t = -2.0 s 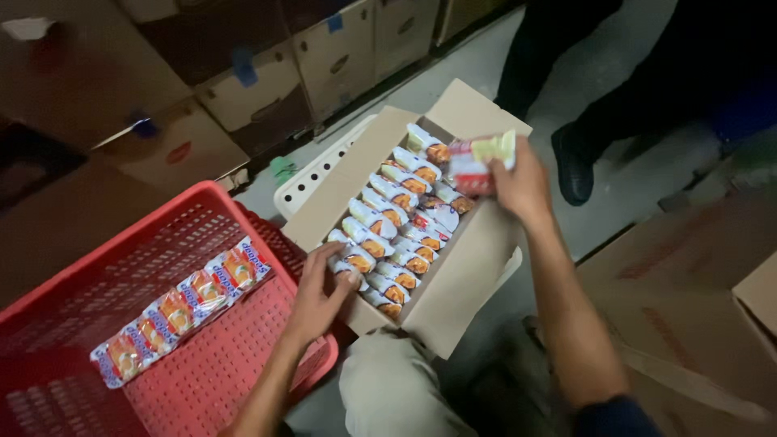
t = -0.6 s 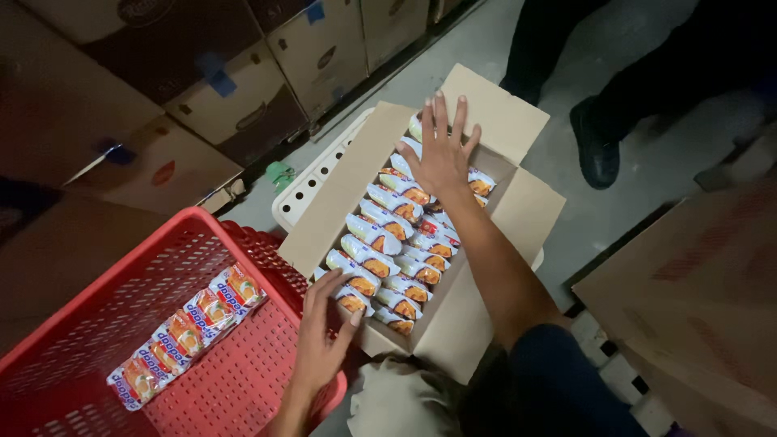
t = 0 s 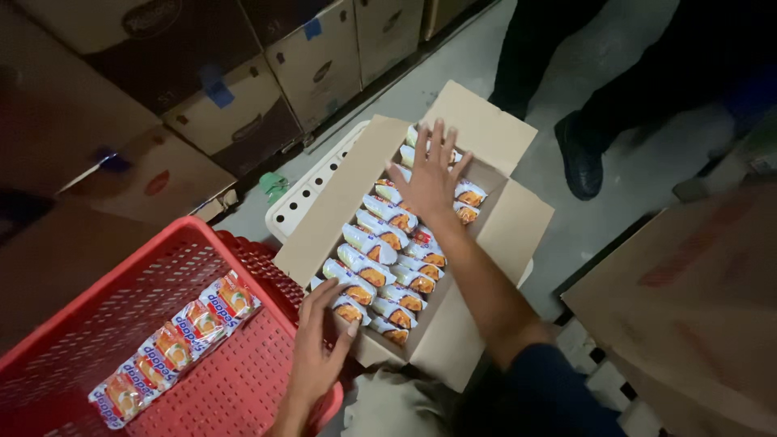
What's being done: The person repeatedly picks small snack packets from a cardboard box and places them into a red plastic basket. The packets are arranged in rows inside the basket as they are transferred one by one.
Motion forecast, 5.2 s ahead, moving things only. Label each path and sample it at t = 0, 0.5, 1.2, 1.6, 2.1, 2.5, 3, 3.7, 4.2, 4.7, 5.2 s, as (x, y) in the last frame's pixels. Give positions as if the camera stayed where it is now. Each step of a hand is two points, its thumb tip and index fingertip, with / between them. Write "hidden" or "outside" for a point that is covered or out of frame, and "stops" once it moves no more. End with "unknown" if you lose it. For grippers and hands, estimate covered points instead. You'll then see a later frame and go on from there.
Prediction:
instant noodle packet: (168, 348) (168, 348) (168, 348) (168, 348) (168, 348) (168, 348) (168, 348) (168, 348) (165, 347) (144, 379) outside
left hand: (354, 327)/(343, 293) (353, 328)/(342, 294) (360, 333)/(350, 295) (360, 336)/(350, 299) (367, 338)/(358, 302) (358, 377)/(344, 324) outside (174, 395)/(167, 367) (198, 358)/(178, 332) (168, 387)/(159, 368) outside
right hand: (387, 167)/(425, 131) (390, 167)/(420, 135) (395, 181)/(453, 154) (387, 187)/(436, 147) (367, 185)/(412, 147) (323, 224)/(354, 179) outside/(222, 408) outside/(262, 406) (301, 434)/(284, 397) outside/(245, 405) (168, 436)/(171, 393)

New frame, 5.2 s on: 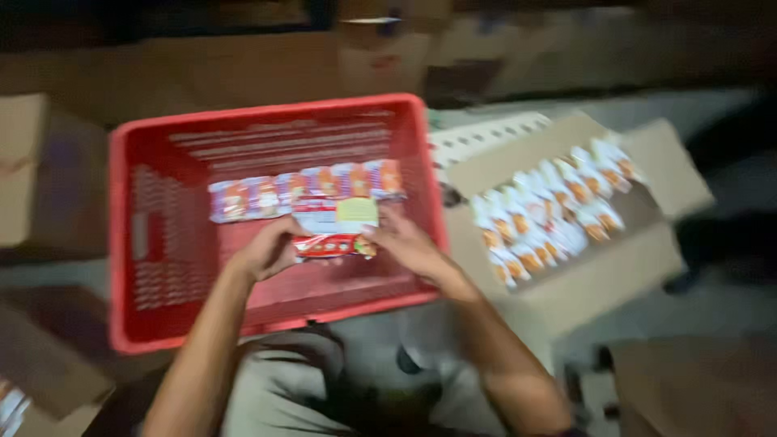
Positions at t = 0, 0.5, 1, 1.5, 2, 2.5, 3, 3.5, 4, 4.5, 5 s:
instant noodle packet: (334, 227) (534, 235) (506, 253) (501, 264) (495, 269) (508, 273) stops
instant noodle packet: (321, 181) (321, 181) (321, 181) (321, 181) (321, 181) (321, 181) (321, 181) (321, 181) (314, 184) (302, 190) (367, 220)
left hand: (309, 240)/(335, 231) (475, 260)/(476, 234) (494, 286)/(491, 246) (491, 282)/(490, 243) (487, 279)/(486, 248) (467, 280)/(468, 249) (325, 268)/(317, 244) (290, 222)/(295, 210) (325, 193)/(324, 177) (301, 199)/(310, 196) (351, 239)/(355, 210)
right hand: (362, 233)/(361, 210) (542, 253)/(553, 227) (501, 273)/(508, 251) (494, 270)/(490, 269) (492, 274)/(487, 269) (510, 266)/(507, 258) (394, 232)/(383, 205) (363, 281)/(352, 242) (382, 296)/(371, 252) (361, 253)/(360, 227) (386, 223)/(387, 200)

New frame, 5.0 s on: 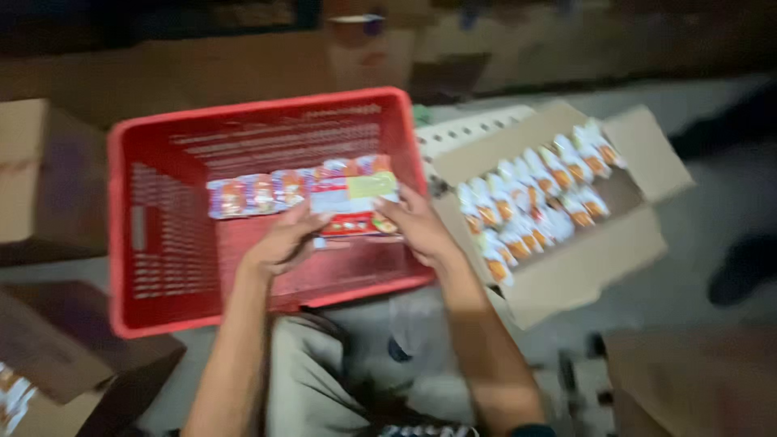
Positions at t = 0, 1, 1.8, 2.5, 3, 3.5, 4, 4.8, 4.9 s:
instant noodle packet: (353, 204) (515, 239) (501, 237) (505, 250) (509, 259) stops
instant noodle packet: (336, 170) (336, 170) (336, 170) (336, 170) (336, 170) (340, 181) (338, 182) (333, 191) (350, 194)
left hand: (339, 222)/(344, 196) (468, 271)/(484, 254) (453, 258)/(463, 235) (324, 290)/(324, 264) (309, 252)/(304, 232) (347, 190)/(352, 169) (338, 202)/(349, 179) (314, 212)/(302, 198) (323, 219)/(318, 199)
right hand: (371, 207)/(373, 186) (510, 257)/(521, 241) (467, 253)/(505, 232) (477, 225)/(498, 233) (326, 265)/(327, 250) (399, 291)/(403, 302) (368, 281)/(378, 283) (370, 220)/(387, 215) (381, 214)/(399, 204)

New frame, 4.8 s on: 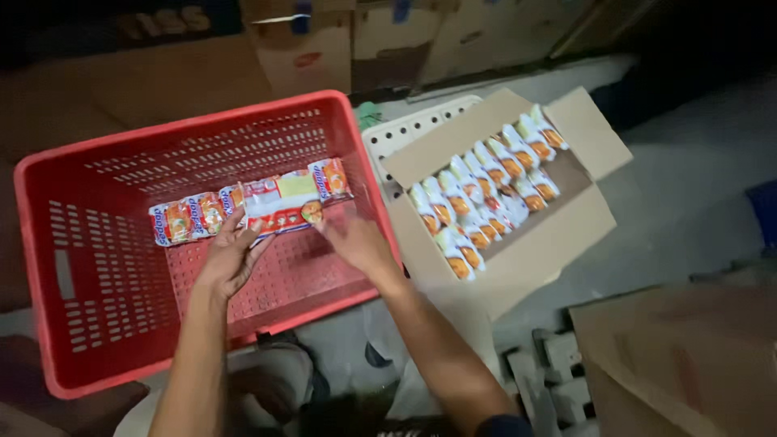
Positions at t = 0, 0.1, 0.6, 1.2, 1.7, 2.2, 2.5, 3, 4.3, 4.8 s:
instant noodle packet: (282, 203) (297, 204) (424, 226) (519, 220) (471, 221) (472, 220) hidden hidden hidden (482, 236)
left hand: (261, 228)/(248, 215) (271, 235)/(264, 214) (430, 250)/(412, 216) (446, 259)/(453, 238) (439, 269)/(455, 244) (440, 270)/(457, 242) (435, 256)/(446, 230) (381, 274)/(388, 247) (337, 171)/(337, 158) (342, 189)/(334, 166)
right hand: (318, 231)/(338, 222) (329, 223)/(349, 209) (445, 236)/(448, 222) (527, 234)/(537, 220) (479, 239)/(482, 229) (477, 224)/(487, 211) (456, 230)/(484, 215) (452, 235)/(485, 223) unknown

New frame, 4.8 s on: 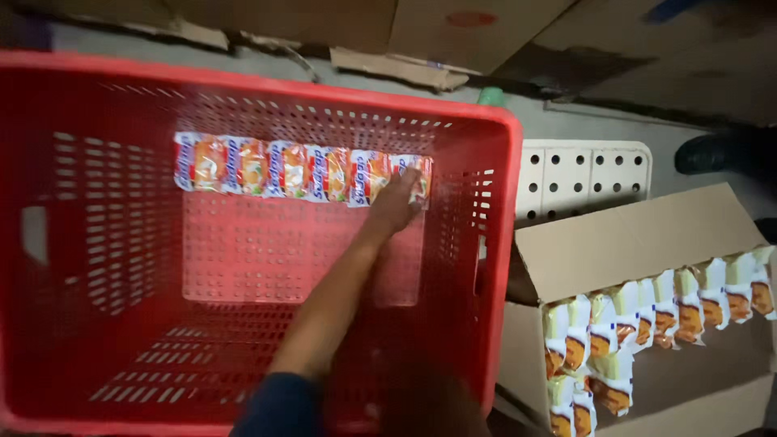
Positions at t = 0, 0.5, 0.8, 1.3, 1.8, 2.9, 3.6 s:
instant noodle packet: (410, 180) (413, 389) outside outside (703, 432) (625, 395) hidden
left hand: (426, 209)/(428, 175) (394, 344)/(411, 297) outside/(470, 396) outside/(539, 395) outside/(576, 426) outside/(568, 421) outside/(553, 421)

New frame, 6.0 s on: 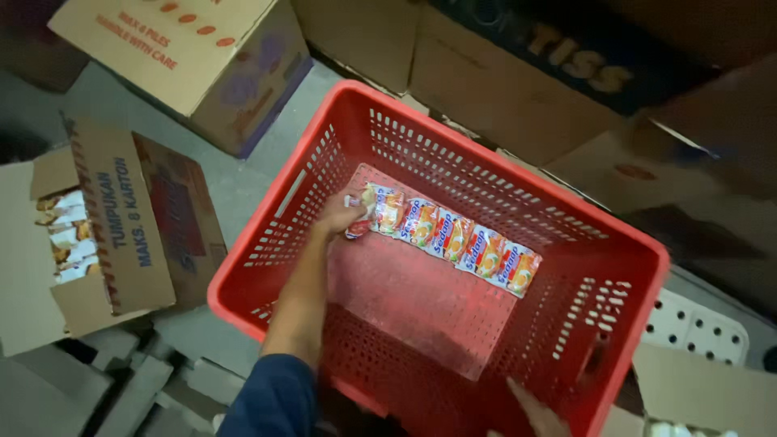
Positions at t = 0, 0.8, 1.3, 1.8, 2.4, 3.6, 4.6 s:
instant noodle packet: (359, 212) outside outside outside outside hidden hidden
left hand: (373, 213)/(369, 204) (518, 425)/(549, 372) (561, 436)/(549, 407) outside outside outside (385, 252)/(390, 226)
right hand: outside/(512, 383) outside/(574, 413) outside outside outside outside unknown

